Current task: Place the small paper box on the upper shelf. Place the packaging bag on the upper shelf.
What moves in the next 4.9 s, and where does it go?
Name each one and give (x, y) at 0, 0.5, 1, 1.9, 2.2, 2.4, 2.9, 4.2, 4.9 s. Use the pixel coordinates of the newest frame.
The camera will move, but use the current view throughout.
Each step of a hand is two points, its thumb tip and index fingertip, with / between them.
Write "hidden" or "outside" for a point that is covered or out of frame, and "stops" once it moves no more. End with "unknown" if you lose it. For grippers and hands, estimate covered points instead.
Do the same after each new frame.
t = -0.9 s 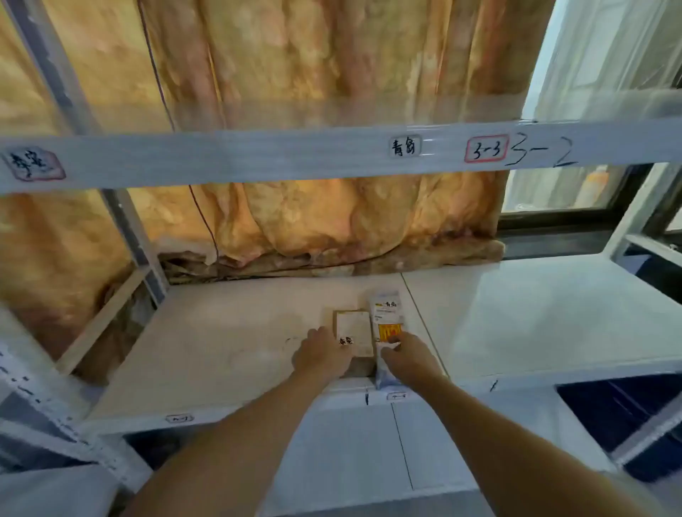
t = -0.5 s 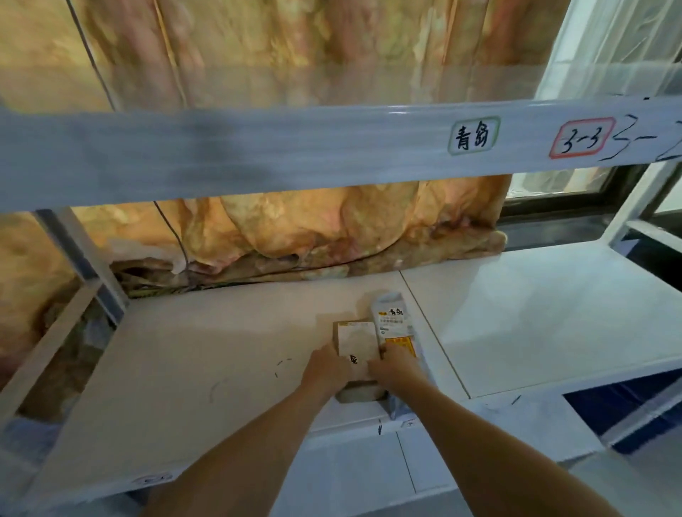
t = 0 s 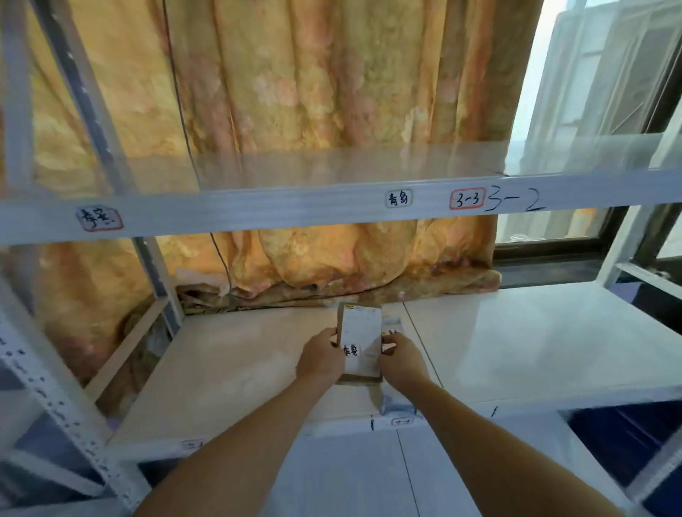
small brown cardboard box with white label: (360, 342) (468, 292) (522, 247) (150, 189) (107, 152) (135, 171) (140, 165) hidden (121, 165)
grey packaging bag with yellow sticker: (394, 368) (394, 368) (394, 368) (394, 368) (394, 368) (394, 368) (394, 368) (394, 368) (432, 372)
left hand: (337, 346)/(343, 330) (460, 364)/(455, 297) (484, 360)/(478, 239) (69, 197)/(71, 169) (43, 148)/(32, 136) (71, 139)/(75, 141) (53, 126)/(49, 116) (375, 359)/(378, 357) (422, 401)/(425, 391)
right hand: (382, 357)/(375, 344) (548, 336)/(537, 283) (674, 337)/(679, 252) (144, 212)/(152, 181) (93, 161)/(91, 144) (109, 162)/(109, 143) (142, 176)/(131, 132) (411, 366)/(418, 365) (453, 380)/(457, 381)

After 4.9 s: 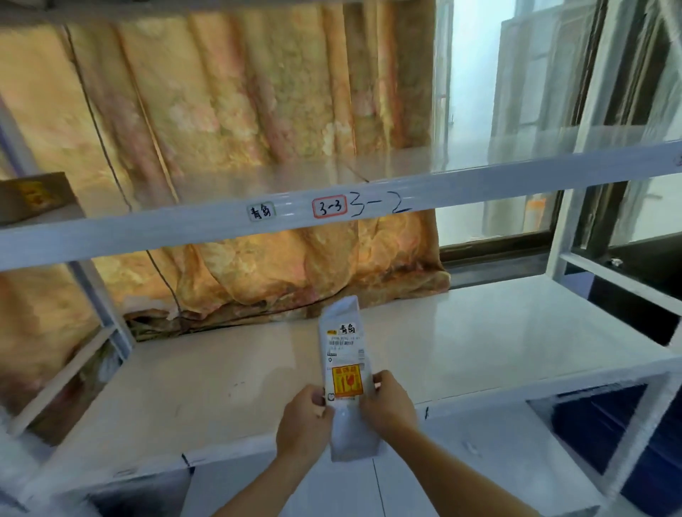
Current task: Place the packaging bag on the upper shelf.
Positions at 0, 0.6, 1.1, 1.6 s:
grey packaging bag with yellow sticker: (347, 378) (391, 331) (344, 262) (236, 167)
left hand: (328, 408)/(332, 397) (364, 390)/(360, 373) (312, 323)/(306, 293) (232, 172)/(209, 141)
right hand: (358, 384)/(368, 385) (425, 367)/(434, 351) (376, 299)/(388, 275) (264, 134)/(265, 134)

